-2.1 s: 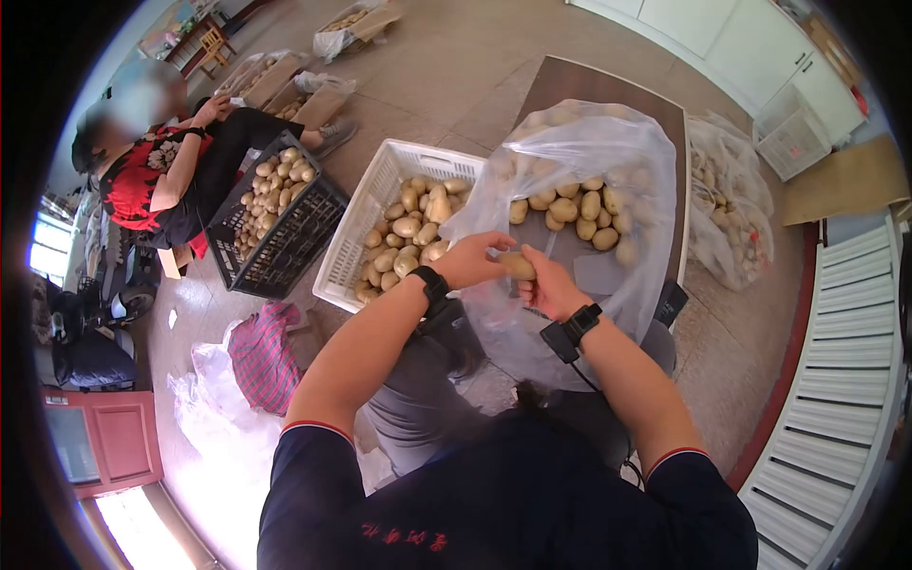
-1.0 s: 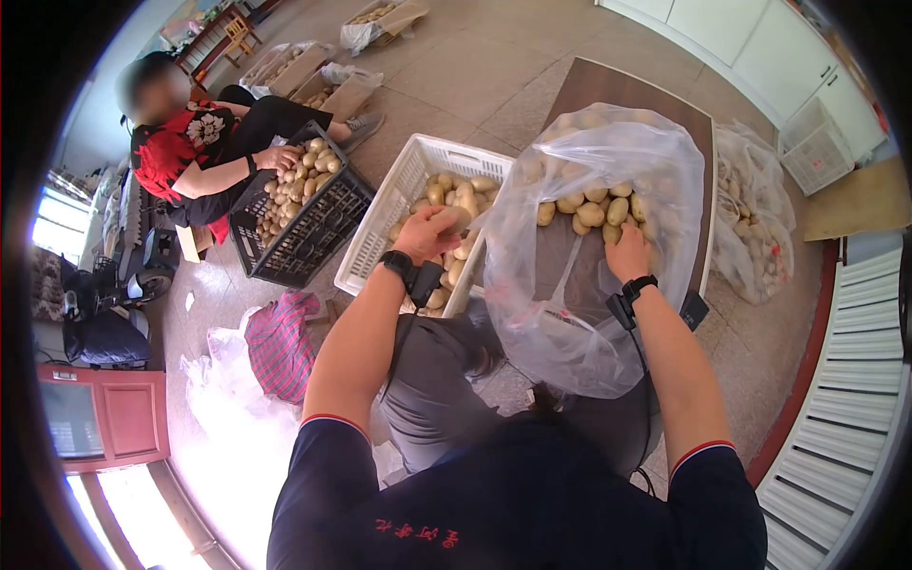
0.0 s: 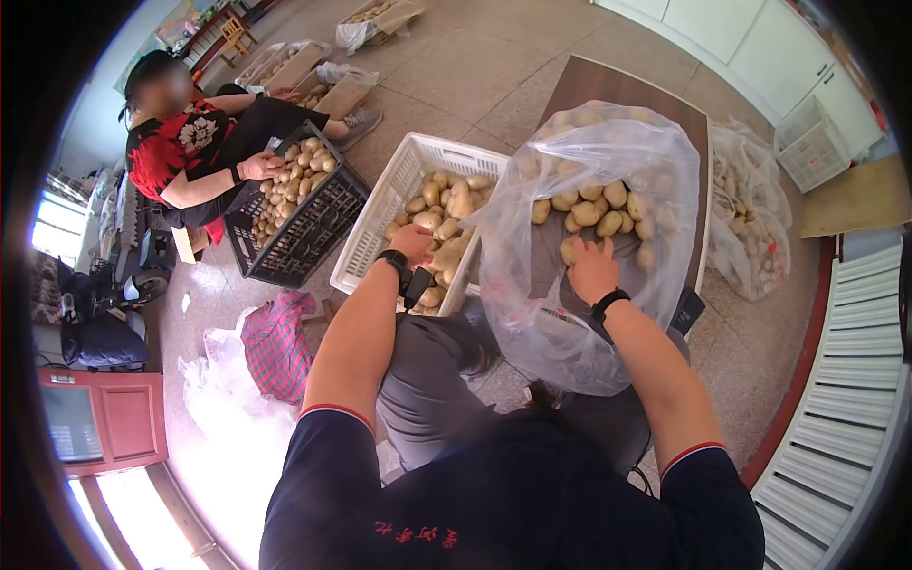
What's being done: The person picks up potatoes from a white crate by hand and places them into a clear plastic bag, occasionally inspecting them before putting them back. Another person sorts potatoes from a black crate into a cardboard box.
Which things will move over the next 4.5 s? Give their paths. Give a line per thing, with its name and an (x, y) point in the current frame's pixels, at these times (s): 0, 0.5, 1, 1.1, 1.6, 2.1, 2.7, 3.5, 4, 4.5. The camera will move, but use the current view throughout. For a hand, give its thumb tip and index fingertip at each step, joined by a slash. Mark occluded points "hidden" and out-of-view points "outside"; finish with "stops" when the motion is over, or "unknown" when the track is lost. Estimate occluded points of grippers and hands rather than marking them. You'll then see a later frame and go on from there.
yellow potato: (569, 251) (557, 268) (556, 270) (558, 266) (532, 251) (501, 213) (449, 212) hidden hidden hidden
yellow potato: hidden (600, 261) (597, 263) (597, 263) (597, 263) (597, 263) (596, 257) (590, 265) (581, 245) (587, 251)
left hand: (433, 239)/(432, 235) (453, 216)/(453, 212) (506, 221)/(509, 214) (520, 230)/(524, 224) (540, 256)/(543, 237) (501, 205)/(507, 207) (443, 198)/(448, 201) (442, 195)/(444, 190) (544, 229)/(547, 221) (600, 250)/(596, 242)
right hand: (575, 266)/(576, 243) (566, 281)/(564, 259) (555, 279)/(557, 260) (556, 269)/(561, 255) (548, 234)/(537, 259) (559, 238)/(553, 254) (590, 268)/(596, 246) (589, 271)/(591, 254) (591, 246)/(584, 238) (596, 233)/(582, 253)

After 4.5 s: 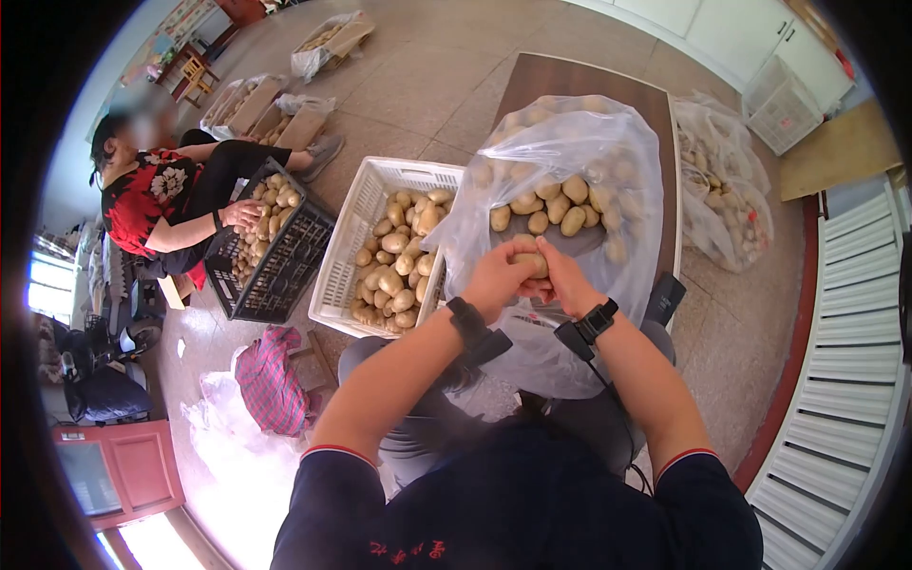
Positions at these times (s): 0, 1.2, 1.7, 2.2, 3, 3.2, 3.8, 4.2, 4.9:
yellow potato: (529, 265) (450, 238) (412, 248) hidden hidden hidden hidden hidden hidden
yellow potato: hidden (527, 268) (560, 257) (627, 237) (523, 263) (513, 260) (498, 247) (483, 237) (472, 230)
left hand: (542, 261)/(540, 252) (439, 234)/(448, 229) (400, 249)/(403, 245) (424, 229)/(422, 224) (535, 277)/(528, 245) (524, 266)/(522, 252) (503, 249)/(503, 242) (481, 233)/(488, 230) (458, 221)/(475, 224)
right hand: (542, 242)/(531, 264) (533, 277)/(528, 256) (558, 254)/(559, 252) (626, 233)/(624, 239) (538, 245)/(531, 276) (547, 244)/(542, 265) (636, 209)/(644, 207) (628, 201)/(641, 194) (597, 234)/(614, 223)

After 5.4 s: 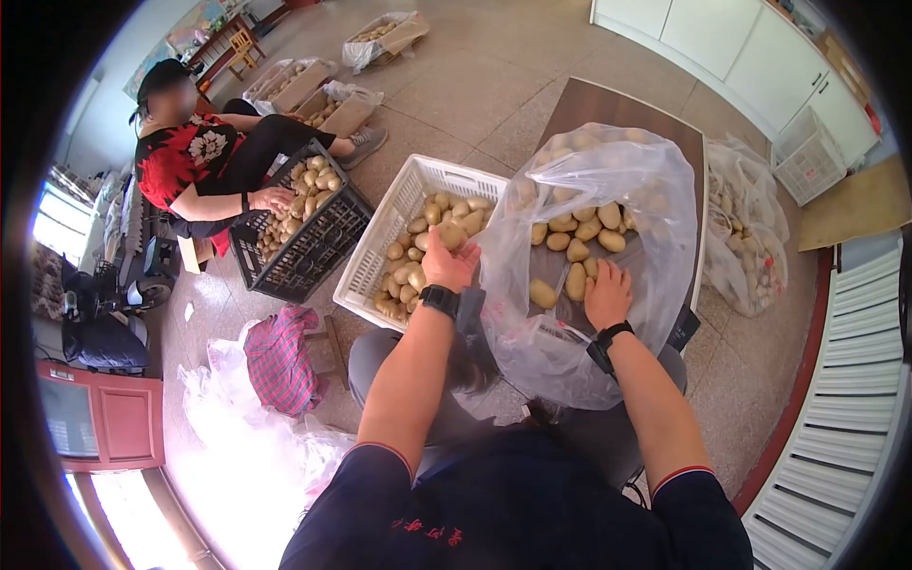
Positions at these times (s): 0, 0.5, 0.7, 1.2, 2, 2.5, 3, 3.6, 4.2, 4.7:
yellow potato: (542, 294) (542, 294) (540, 315) (536, 305) (566, 293) (561, 288) (472, 242) hidden hidden hidden
yellow potato: hidden (602, 301) (602, 301) (602, 301) (602, 301) (602, 301) (600, 295) (594, 299) (596, 294) (581, 294)
left hand: (430, 226)/(452, 232) (440, 242)/(448, 248) (462, 234)/(470, 234) (525, 268)/(532, 265) (553, 296)/(552, 271) (559, 291)/(560, 279) (460, 235)/(461, 234) (447, 257)/(448, 253) (511, 254)/(518, 250) (543, 274)/(553, 281)
right hand: (590, 282)/(603, 260) (558, 315)/(557, 297) (536, 321)/(534, 303) (541, 320)/(544, 299) (575, 279)/(560, 298) (577, 283)/(564, 311) (592, 298)/(600, 284) (593, 312)/(599, 290) (597, 293)/(603, 288) (592, 288)/(583, 287)

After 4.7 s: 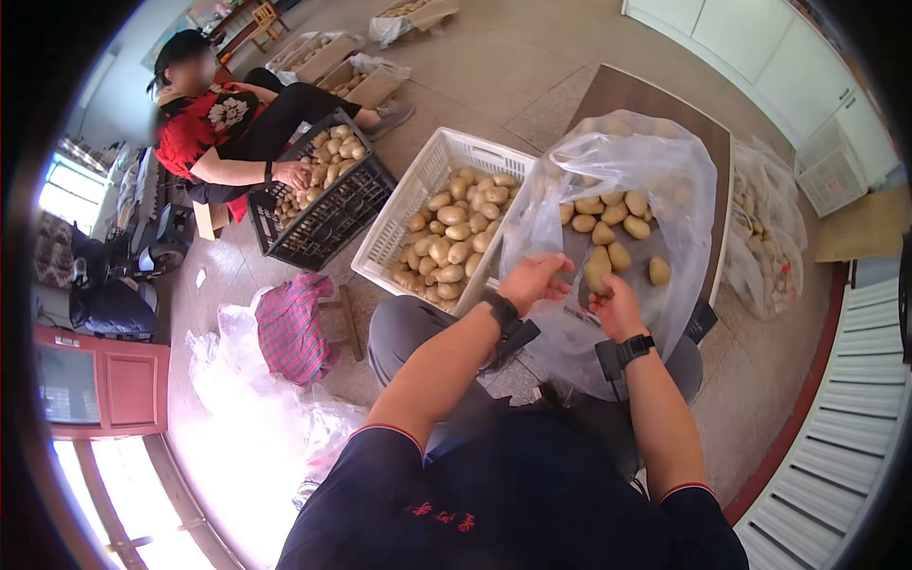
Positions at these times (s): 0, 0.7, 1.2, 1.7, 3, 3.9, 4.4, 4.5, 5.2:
yellow potato: (597, 281) (568, 272) (528, 216) (467, 216) hidden hidden hidden hidden hidden
oblong yellow potato: (598, 259) (598, 259) (595, 258) (593, 273) (585, 276) (560, 256) (500, 207) (488, 200) hidden
yellow potato: (618, 256) (618, 256) (618, 256) (618, 256) (618, 256) (618, 256) (607, 258) (606, 261) (604, 271)
left hand: (561, 257)/(570, 264) (576, 274)/(577, 262) (522, 211)/(504, 197) (479, 218)/(474, 212) (555, 257)/(553, 247) (550, 246)/(556, 247) (483, 203)/(492, 201) (471, 202)/(481, 199) (454, 227)/(447, 228)
right hand: (608, 275)/(599, 274) (591, 267)/(585, 276) (590, 283)/(597, 252) (592, 291)/(595, 272) (593, 276)/(584, 266) (596, 268)/(602, 266) (604, 276)/(610, 251) (602, 278)/(608, 255) (601, 286)/(609, 263)

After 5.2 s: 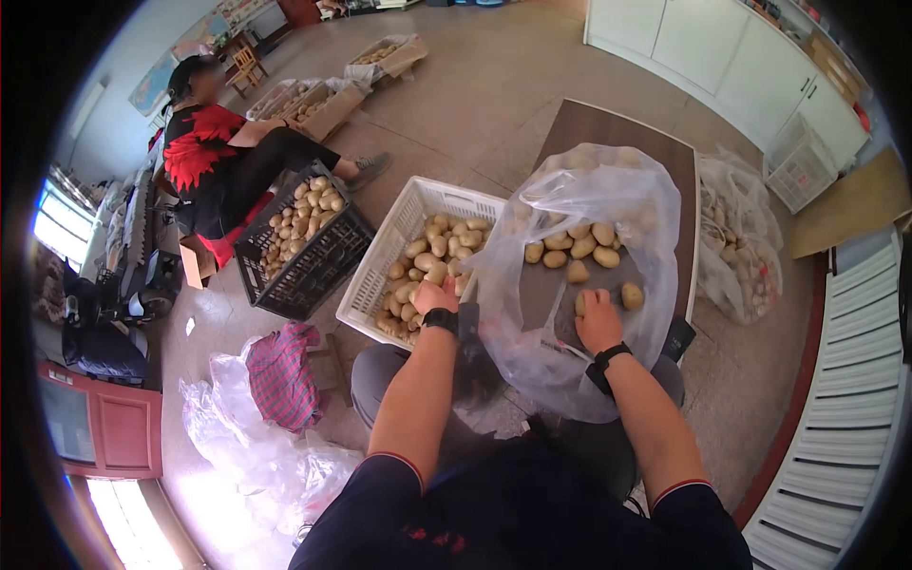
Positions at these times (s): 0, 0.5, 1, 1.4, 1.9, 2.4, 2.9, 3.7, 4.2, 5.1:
yellow potato: (583, 304) (578, 309) (576, 310) (561, 312) (545, 315) (477, 267) (447, 282) hidden hidden hidden
yellow potato: (631, 295) (631, 295) (631, 295) (631, 295) (631, 295) (622, 291) (609, 301) (588, 314) (576, 308) (527, 306)
left hand: (440, 276)/(434, 277) (437, 248)/(447, 250) (521, 281)/(525, 279) (545, 311)/(543, 296) (549, 310)/(551, 302) (473, 263)/(477, 256) (441, 279)/(435, 278) (461, 259)/(471, 261) (532, 297)/(535, 290) (527, 289)/(536, 291)
right hand: (582, 318)/(587, 296) (579, 324)/(582, 300) (575, 310)/(579, 299) (572, 300)/(556, 312) (565, 301)/(563, 321) (616, 293)/(630, 276) (611, 307)/(616, 289) (588, 323)/(592, 301) (584, 297)/(572, 299) (568, 291)/(574, 266)

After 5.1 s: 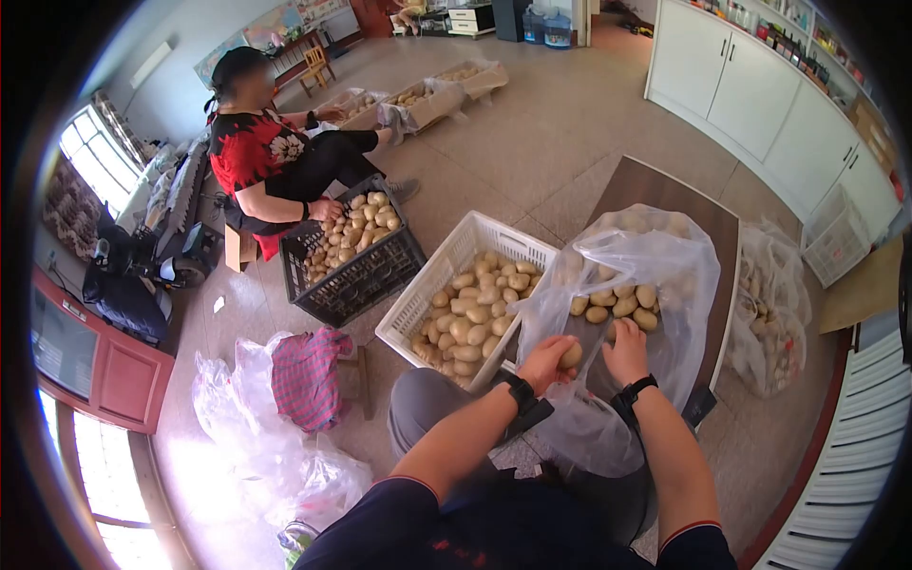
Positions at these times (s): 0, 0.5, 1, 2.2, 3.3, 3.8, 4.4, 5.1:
yellow potato: (569, 355) (564, 339) (551, 330) hidden hidden hidden hidden hidden
small yellow potato: (614, 331) (622, 326) hidden (618, 356) (642, 374) (649, 380) stops
left hand: (571, 339)/(578, 343) (562, 324)/(571, 327) (548, 318)/(557, 314) (467, 309)/(470, 307) (558, 324)/(566, 332) (606, 339)/(610, 348) (609, 351)/(614, 361) (598, 361)/(604, 370)
right hand: (607, 347)/(616, 323) (612, 349)/(616, 328) (626, 364)/(626, 352) (619, 363)/(624, 351) (671, 371)/(658, 371) (686, 379)/(668, 377) (674, 373)/(660, 378) (672, 370)/(658, 392)

